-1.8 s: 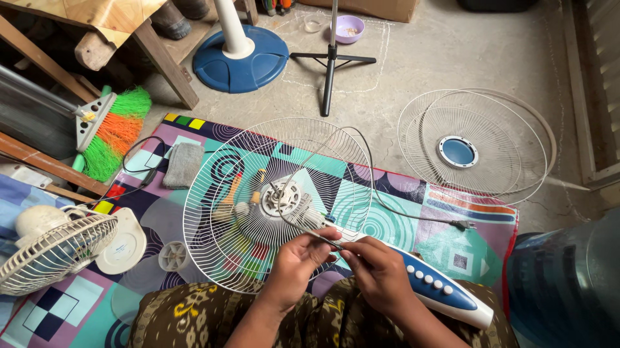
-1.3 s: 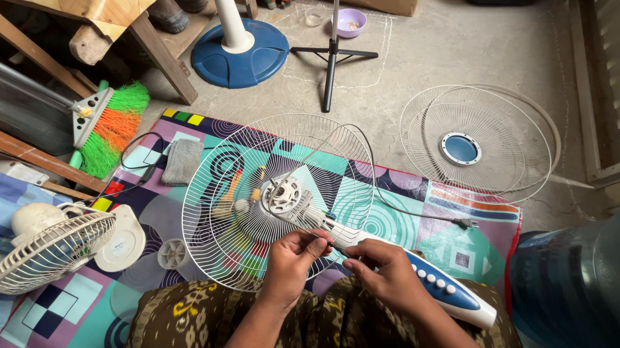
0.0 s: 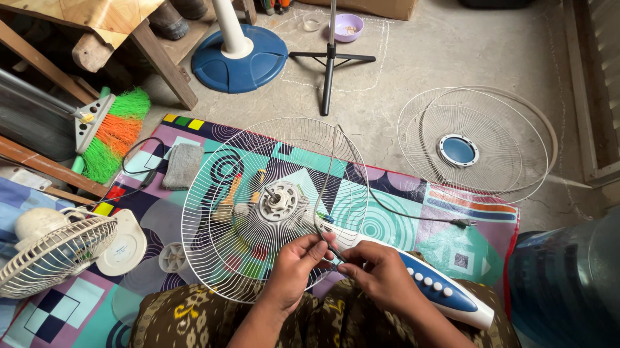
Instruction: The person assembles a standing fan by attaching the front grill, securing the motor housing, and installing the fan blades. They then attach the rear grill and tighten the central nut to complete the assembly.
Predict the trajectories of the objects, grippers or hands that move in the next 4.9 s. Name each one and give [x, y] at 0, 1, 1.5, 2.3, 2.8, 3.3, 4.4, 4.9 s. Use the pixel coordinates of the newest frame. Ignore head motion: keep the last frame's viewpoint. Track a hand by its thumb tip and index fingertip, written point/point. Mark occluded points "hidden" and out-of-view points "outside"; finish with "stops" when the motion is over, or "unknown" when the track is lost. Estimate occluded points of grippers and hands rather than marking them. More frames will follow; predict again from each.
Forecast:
grey power cord with plug: [364, 176] [364, 178] [365, 178] [366, 177] [365, 174] [367, 177] [416, 218] [363, 232]
left hand: [325, 244]/[333, 238] [317, 240]/[319, 239] [326, 243]/[319, 247] [324, 236]/[329, 240] [321, 232]/[319, 239] [307, 229]/[317, 220] [330, 237]/[331, 239] [375, 270]/[372, 259]
right hand: [340, 271]/[341, 260] [339, 270]/[341, 258] [336, 264]/[336, 248] [336, 259]/[339, 250] [332, 259]/[334, 247] [333, 263]/[336, 249] [539, 205]/[548, 204] [392, 281]/[397, 236]

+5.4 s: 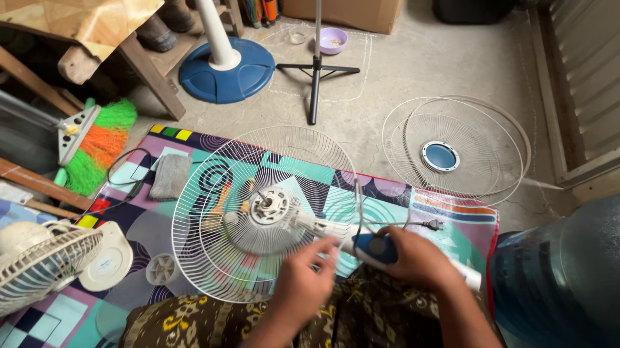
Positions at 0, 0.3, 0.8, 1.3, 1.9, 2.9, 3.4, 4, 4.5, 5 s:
white and blue fan body with wire grill: [273, 211] [281, 218] [297, 216] [300, 217] [303, 221] [303, 226] [300, 213] [301, 218] stops
grey power cord with plug: [359, 215] [365, 189] stops
translucent three-blade fan propeller: [162, 269] [162, 269] [162, 269] [162, 269] [162, 269] [162, 269] [162, 269] [162, 269] [160, 260] [142, 228]
left hand: [339, 257]/[341, 240] [278, 241]/[266, 222] [297, 262]/[289, 230] [294, 248]/[282, 216] [284, 228]/[295, 203] [290, 236]/[291, 211] [285, 228]/[283, 207] [176, 204]/[176, 194] [178, 249]/[154, 248] [161, 216]/[124, 217]
right hand: [381, 266]/[380, 234] [397, 255]/[385, 223] [374, 212]/[378, 193] [293, 225]/[301, 204] [295, 228]/[300, 206] outside/[259, 322] outside/[247, 320] [300, 256]/[296, 241] [306, 254]/[302, 243] [300, 254]/[296, 243]

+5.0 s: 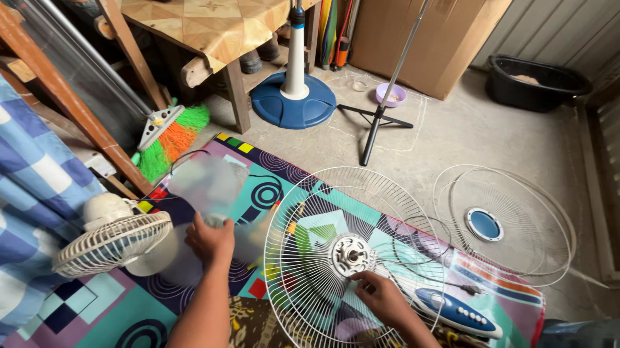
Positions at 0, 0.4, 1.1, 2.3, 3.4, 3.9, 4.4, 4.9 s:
translucent three-blade fan propeller: [210, 227] [193, 186] [307, 264] [423, 238] [416, 234] [378, 224] [367, 223] [373, 227]
left hand: [228, 220]/[196, 212] [216, 181]/[171, 170] [314, 251]/[274, 205] [378, 241]/[377, 220] [333, 229]/[342, 229] [308, 215]/[312, 206] [315, 219]/[313, 205] [321, 230]/[313, 213]
right hand: [356, 291]/[351, 280] [354, 294]/[350, 283] [381, 299]/[377, 283] [432, 252]/[432, 223] [426, 258]/[438, 218] [385, 251]/[389, 203] [378, 252]/[375, 207] [373, 255]/[374, 215]

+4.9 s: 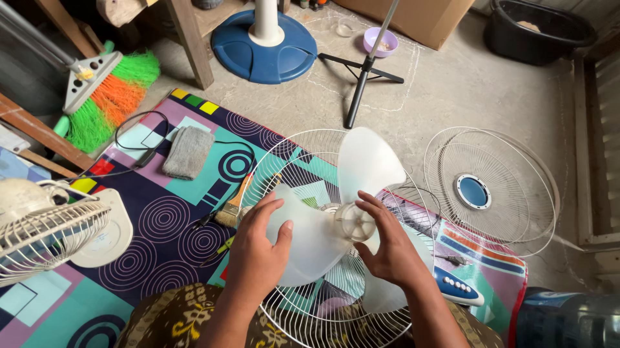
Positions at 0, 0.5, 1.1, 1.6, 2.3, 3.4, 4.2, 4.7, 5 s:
white and blue fan body with wire grill: [337, 235] [337, 235] [337, 235] [337, 235] [340, 241] [352, 213] [353, 206] [372, 226] [381, 237]
translucent three-blade fan propeller: [356, 222] [351, 230] [351, 231] [354, 234] [355, 227] [357, 192] [365, 183] [405, 204] [422, 217]
left hand: [289, 225]/[279, 203] [295, 231]/[282, 206] [319, 248]/[305, 216] [351, 261]/[345, 216] [298, 225]/[282, 183] [335, 177]/[313, 144] [349, 196]/[335, 163] [413, 218]/[383, 196] [455, 223]/[417, 207]
right hand: [354, 249]/[356, 203] [349, 258]/[359, 222] [352, 261]/[358, 212] [351, 260]/[357, 215] [351, 250]/[363, 205] [362, 189]/[357, 162] [360, 181]/[362, 161] [378, 191]/[365, 181] [388, 197]/[376, 196]

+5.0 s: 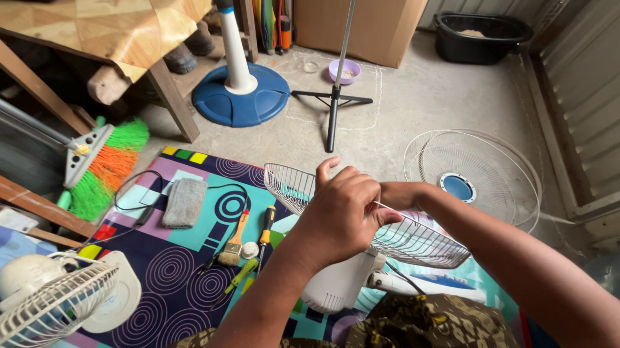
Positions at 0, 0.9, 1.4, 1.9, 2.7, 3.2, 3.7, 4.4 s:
white and blue fan body with wire grill: [363, 246] [377, 243] [359, 251] [347, 258] [342, 266] [351, 284] stops
translucent three-blade fan propeller: [397, 220] [395, 220] [355, 223] [347, 235] [342, 251] [342, 258] [356, 264] [341, 266]
small white cap nut: [250, 249] [250, 249] [250, 249] [250, 249] [296, 250] [345, 251] [352, 257] [344, 259]
left hand: [401, 218]/[369, 212] [413, 233]/[383, 215] [359, 264]/[343, 245] [236, 231]/[238, 230] [227, 242]/[223, 241] [348, 260]/[353, 232] [355, 273]/[358, 234] [342, 280]/[335, 239]
right hand: [363, 209]/[354, 211] [376, 214]/[368, 205] [357, 229]/[351, 206] [346, 257]/[342, 226] [339, 279]/[338, 239] [343, 291]/[342, 235] [349, 285]/[350, 241] [348, 271]/[350, 253]

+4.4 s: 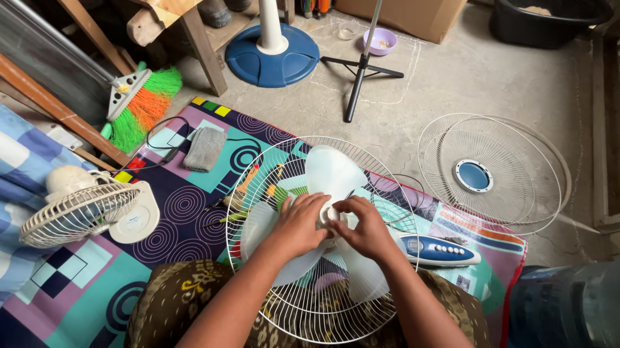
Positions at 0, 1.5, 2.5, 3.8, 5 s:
left hand: [326, 234]/[327, 196] [322, 234]/[322, 208] [327, 240]/[324, 209] [323, 239]/[322, 210] [325, 239]/[325, 201]
right hand: [331, 225]/[336, 210] [330, 229]/[340, 214] [352, 208]/[342, 203] [337, 214]/[328, 208] [336, 227]/[334, 208]

